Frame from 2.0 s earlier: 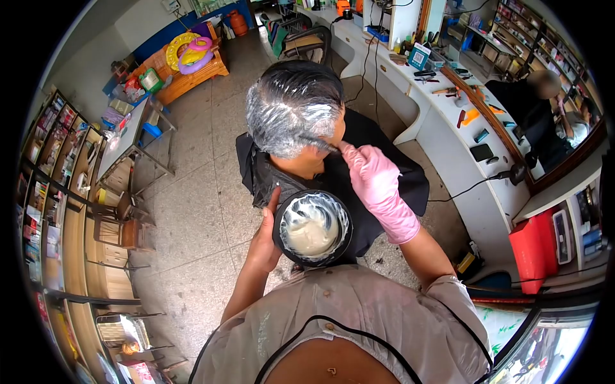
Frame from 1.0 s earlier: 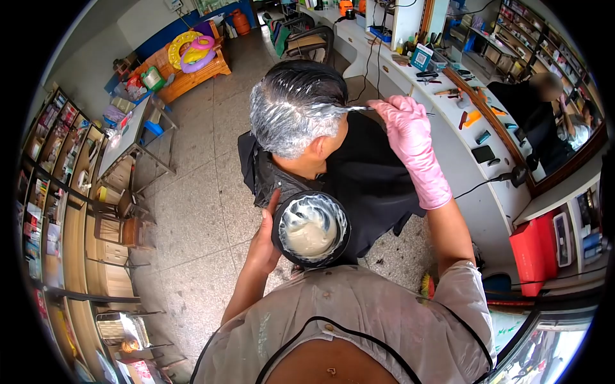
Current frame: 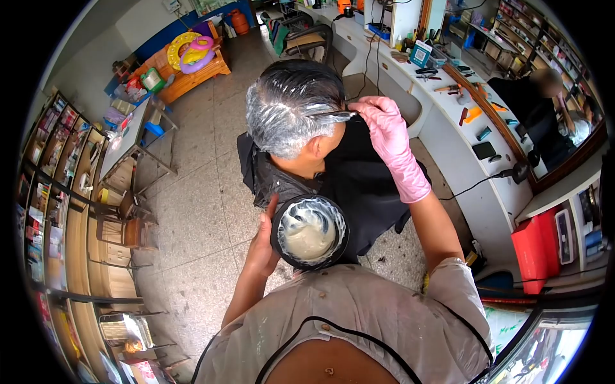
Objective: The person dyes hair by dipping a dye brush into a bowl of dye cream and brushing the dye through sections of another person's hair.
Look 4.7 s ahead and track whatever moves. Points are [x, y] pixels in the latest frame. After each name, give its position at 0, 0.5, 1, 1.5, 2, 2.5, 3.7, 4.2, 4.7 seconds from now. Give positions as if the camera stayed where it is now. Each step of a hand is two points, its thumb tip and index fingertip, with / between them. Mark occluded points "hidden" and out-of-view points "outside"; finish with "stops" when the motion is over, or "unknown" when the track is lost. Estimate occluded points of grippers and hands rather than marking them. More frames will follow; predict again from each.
black dye brush with comb: [341, 114] [347, 114] [381, 73] [359, 104] [356, 94] [336, 103] [343, 82] [306, 59] [338, 102]
right hand: [362, 113]/[359, 105] [372, 110]/[369, 107] [382, 100]/[380, 90] [383, 129]/[376, 113] [389, 96]/[379, 93] [358, 99]/[349, 94] [369, 74]/[361, 66] [331, 54]/[328, 52] [368, 102]/[366, 96]

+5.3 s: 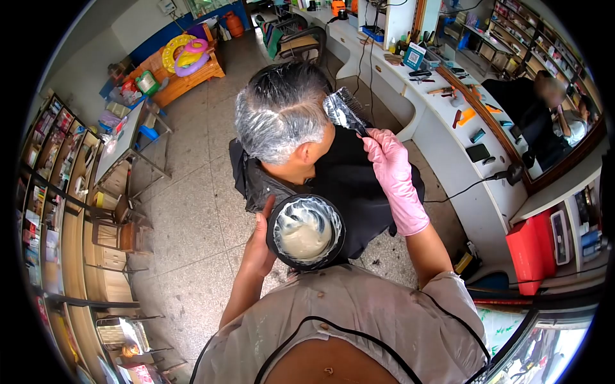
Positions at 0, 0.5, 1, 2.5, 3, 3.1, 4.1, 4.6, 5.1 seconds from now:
black bowl of dye cream: [306, 231] [305, 231] [307, 231] [289, 214] [288, 218] [288, 218] [290, 222] [290, 222] hidden
black dye brush with comb: [351, 118] [335, 116] [326, 143] [293, 228] [304, 141] [298, 151] [309, 145] [322, 134] [319, 140]
left hand: [256, 211]/[275, 197] [255, 211]/[274, 197] [257, 209]/[276, 196] [244, 208]/[258, 192] [240, 214]/[256, 196] stops
right hand: [368, 137]/[365, 131] [356, 141]/[355, 138] [350, 157]/[352, 159] [319, 232]/[318, 241] [326, 164]/[325, 152] [326, 166]/[324, 152] [331, 170]/[327, 151] [338, 167]/[332, 149] [342, 163]/[338, 143]

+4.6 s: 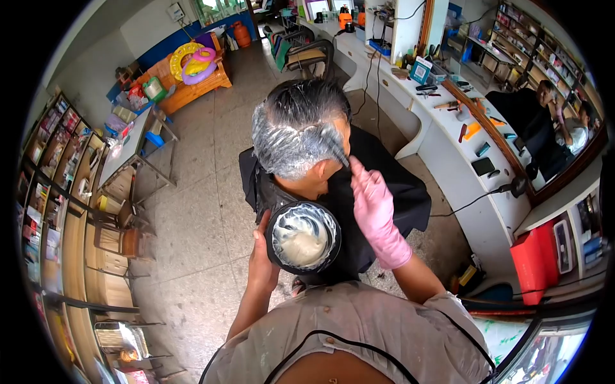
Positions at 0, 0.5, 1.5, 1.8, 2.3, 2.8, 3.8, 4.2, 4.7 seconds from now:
black dye brush with comb: [337, 151] [334, 157] [350, 147] [350, 146] [342, 152] [346, 155] [349, 162] [334, 171] [330, 170]
right hand: [352, 183]/[347, 166] [357, 180]/[354, 161] [362, 182]/[361, 163] [360, 184]/[361, 166] [357, 185]/[357, 170] [359, 188]/[358, 172] [354, 188]/[355, 174] [341, 191]/[342, 176] [338, 190]/[342, 180]

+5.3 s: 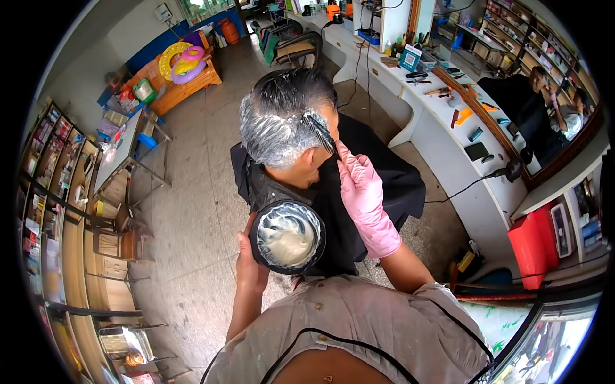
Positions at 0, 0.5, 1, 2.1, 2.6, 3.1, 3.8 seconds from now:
black dye brush with comb: [323, 135] [314, 140] [308, 146] [323, 143] [339, 133] [317, 157] [333, 119]
right hand: [340, 165]/[341, 149] [333, 166]/[333, 154] [335, 172]/[329, 150] [345, 171]/[345, 152] [350, 168]/[351, 148] [329, 186]/[331, 168] [363, 132]/[359, 120]

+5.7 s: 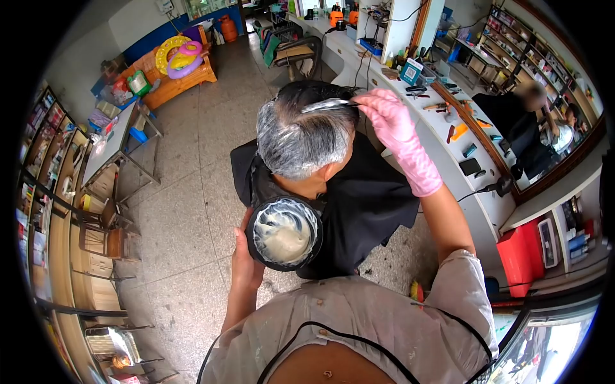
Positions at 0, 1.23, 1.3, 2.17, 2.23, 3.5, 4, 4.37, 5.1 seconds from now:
black dye brush with comb: [336, 103] [358, 122] [363, 107] [328, 125] [320, 135] [360, 123] [327, 145] [364, 124] [299, 224]
right hand: [364, 106]/[358, 97] [376, 131]/[377, 126] [374, 125]/[374, 120] [355, 152]/[348, 124] [359, 159]/[338, 135] [367, 150]/[365, 142] [342, 167]/[337, 172] [371, 148]/[365, 146] [326, 227]/[327, 218]

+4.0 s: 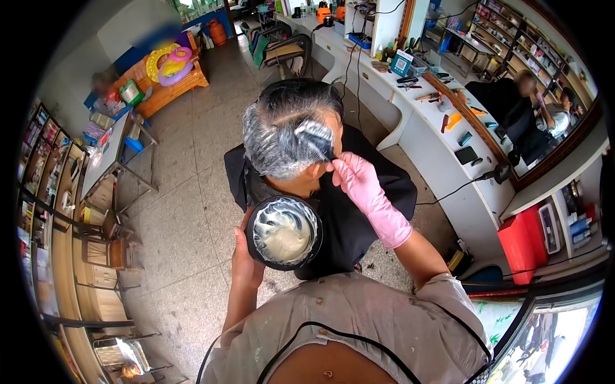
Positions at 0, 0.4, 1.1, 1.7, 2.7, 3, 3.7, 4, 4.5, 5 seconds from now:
black bowl of dye cream: hidden [285, 233] [279, 232] [272, 229] stops
black dye brush with comb: [319, 142] [354, 119] [295, 223] [278, 245] [327, 123] [336, 120] [359, 123] [317, 143] [354, 122] [330, 132]
right hand: [335, 163]/[331, 168] [363, 143]/[357, 141] [322, 224]/[322, 215] [301, 241]/[306, 251] [362, 149]/[357, 136] [364, 143]/[360, 131] [367, 146]/[358, 144] [333, 164]/[327, 160] [360, 148]/[355, 143] [351, 156]/[349, 147]

